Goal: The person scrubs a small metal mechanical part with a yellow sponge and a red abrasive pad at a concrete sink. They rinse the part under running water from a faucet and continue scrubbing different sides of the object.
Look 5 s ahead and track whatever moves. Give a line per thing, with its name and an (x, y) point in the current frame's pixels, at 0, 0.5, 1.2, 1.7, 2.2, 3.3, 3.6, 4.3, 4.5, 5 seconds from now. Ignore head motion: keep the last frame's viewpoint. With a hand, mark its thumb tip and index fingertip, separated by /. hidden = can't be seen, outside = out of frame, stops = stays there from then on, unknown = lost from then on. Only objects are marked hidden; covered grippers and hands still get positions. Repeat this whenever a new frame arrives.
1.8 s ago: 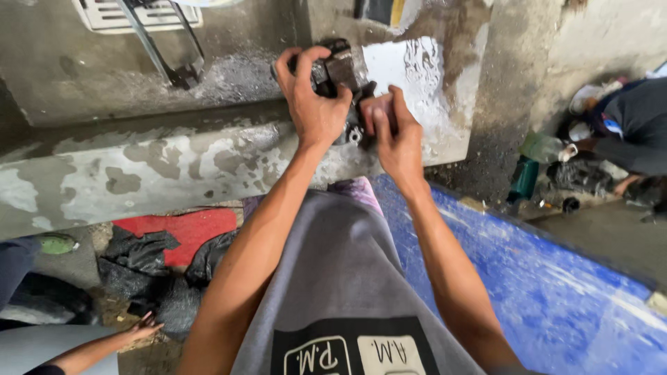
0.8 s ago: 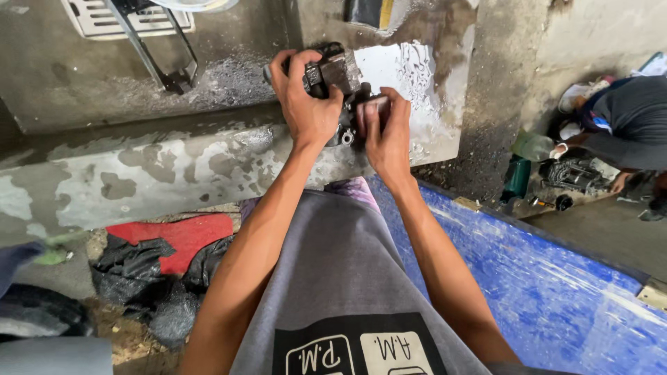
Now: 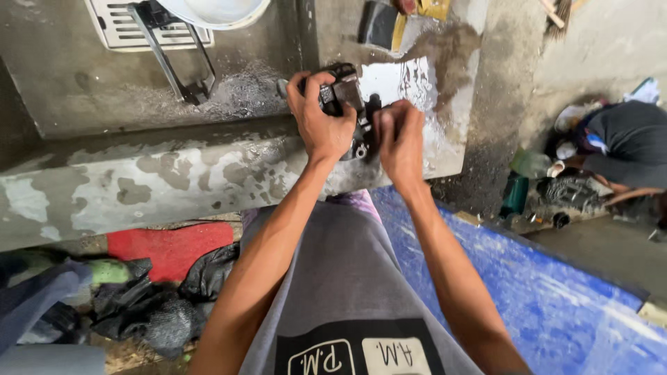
red and yellow abrasive pad: (387, 121) (393, 121) (389, 138) (395, 108) (380, 113) (415, 139) (395, 119) (395, 132) (393, 132) (389, 129)
right hand: (387, 113)/(396, 103) (389, 122)/(398, 111) (391, 119)/(392, 116) (410, 96)/(402, 111) (400, 130)/(402, 102) (412, 142)/(408, 115) (407, 125)/(410, 117) (377, 135)/(393, 129) (380, 133)/(399, 124) (387, 137)/(396, 113)

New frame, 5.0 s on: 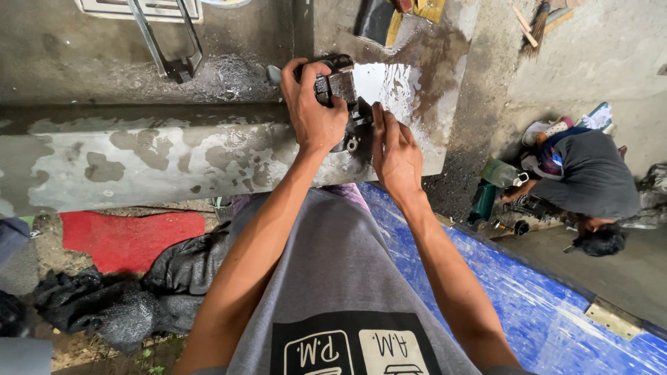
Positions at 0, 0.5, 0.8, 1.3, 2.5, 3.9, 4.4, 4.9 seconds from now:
metal brake caliper: (338, 98) (336, 93) (333, 92) (339, 94) (349, 97) (348, 98) (353, 109) (356, 116)
red and yellow abrasive pad: (377, 125) (372, 132) (406, 131) (372, 119) (393, 99) (381, 106) (425, 122) (423, 130)
left hand: (336, 95)/(327, 67) (332, 93)/(324, 64) (336, 88)/(324, 62) (335, 94)/(325, 68) (338, 93)/(327, 70) (337, 93)/(327, 76) (360, 114)/(340, 55) (364, 122)/(312, 106)
right hand: (375, 133)/(385, 110) (376, 135)/(377, 122) (394, 124)/(399, 104) (381, 94)/(378, 96) (394, 88)/(404, 73) (396, 100)/(402, 79) (430, 107)/(436, 99) (420, 130)/(421, 120)

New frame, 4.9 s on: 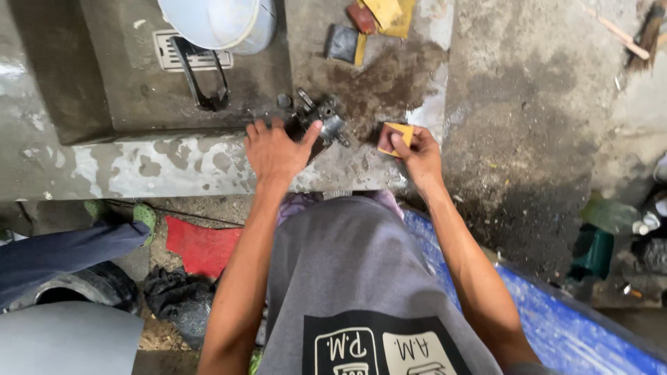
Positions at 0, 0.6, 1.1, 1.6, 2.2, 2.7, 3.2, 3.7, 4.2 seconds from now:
red and yellow abrasive pad: (395, 139) (346, 134) (339, 147) (364, 146) (355, 131) (353, 124) (369, 136) (352, 111) (353, 114)
left hand: (320, 129)/(279, 119) (327, 126)/(307, 97) (325, 124)/(303, 89) (328, 124)/(305, 89) (329, 125)/(305, 97) (330, 125)/(305, 97) (329, 122)/(301, 98) stops
right hand: (387, 138)/(394, 130) (349, 136)/(364, 127) (347, 145)/(360, 132) (353, 153)/(364, 132) (349, 135)/(360, 126) (353, 123)/(360, 126) (363, 125)/(372, 121) (352, 111)/(362, 115) (351, 103)/(363, 100)

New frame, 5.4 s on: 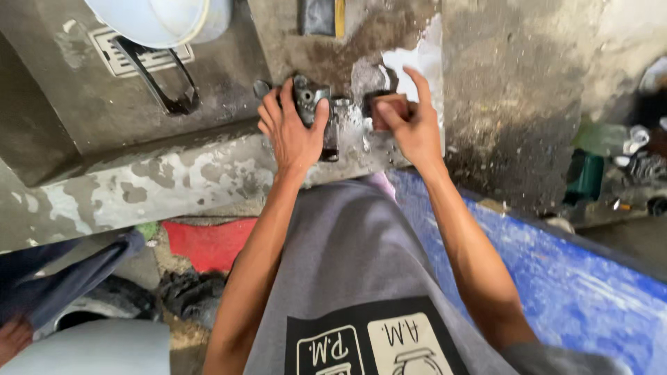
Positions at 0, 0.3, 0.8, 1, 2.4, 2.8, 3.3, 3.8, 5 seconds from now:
red and yellow abrasive pad: (388, 111) (374, 149) (371, 122) (348, 91) (350, 106) (347, 111) (355, 103) (369, 130) (377, 138)
left hand: (326, 105)/(285, 79) (356, 164)/(359, 139) (343, 135)/(328, 114) (340, 128)/(288, 88) (342, 122)/(291, 88) (340, 123)/(291, 87) (342, 121)/(291, 86) (356, 146)/(363, 124) (357, 152)/(353, 144)
right hand: (375, 107)/(390, 84) (382, 133)/(365, 126) (363, 128)/(372, 116) (360, 118)/(361, 104) (351, 124)/(338, 105) (351, 118)/(348, 96) (360, 117)/(355, 98) (377, 114)/(366, 111) (383, 136)/(387, 117)

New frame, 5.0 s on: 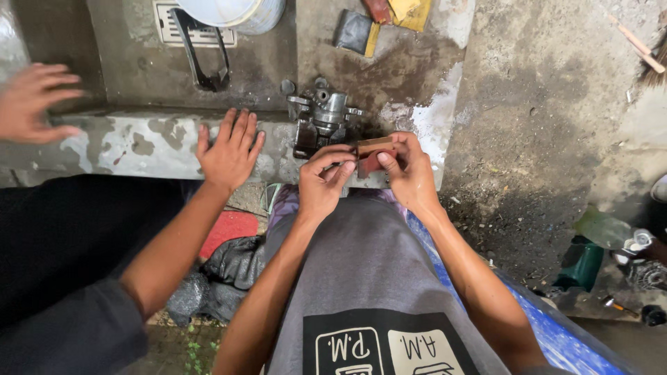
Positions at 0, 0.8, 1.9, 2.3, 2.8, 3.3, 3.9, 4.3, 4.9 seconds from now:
red and yellow abrasive pad: (374, 155) (358, 152) (377, 142) (379, 144) (394, 145) (389, 155) (379, 148) (376, 148) (356, 87)
left hand: (353, 164)/(351, 155) (332, 149)/(331, 135) (363, 148)/(356, 135) (365, 147)/(359, 135) (375, 151)/(368, 138) (365, 150)/(370, 147) (363, 151)/(361, 145) (356, 150)/(348, 139) (344, 147)/(296, 126)
right hand: (380, 155)/(388, 139) (361, 155)/(372, 140) (378, 153)/(392, 121) (392, 146)/(402, 137) (394, 153)/(400, 129) (387, 162)/(387, 140) (376, 159)/(372, 143) (371, 150)/(369, 131) (352, 105)/(357, 90)

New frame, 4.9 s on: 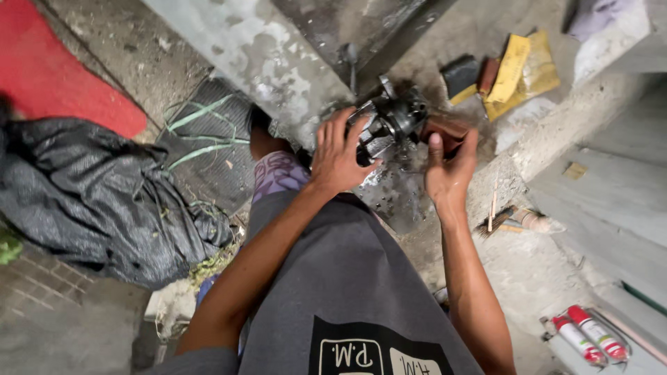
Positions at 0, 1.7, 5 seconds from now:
metal brake caliper: (384, 125) (379, 129) (373, 135)
red and yellow abrasive pad: (443, 133) (413, 152) hidden
left hand: (379, 162)/(365, 114) (363, 171)/(355, 126) (336, 137)/(368, 124)
right hand: (427, 143)/(439, 135) (406, 158)/(417, 149) unknown

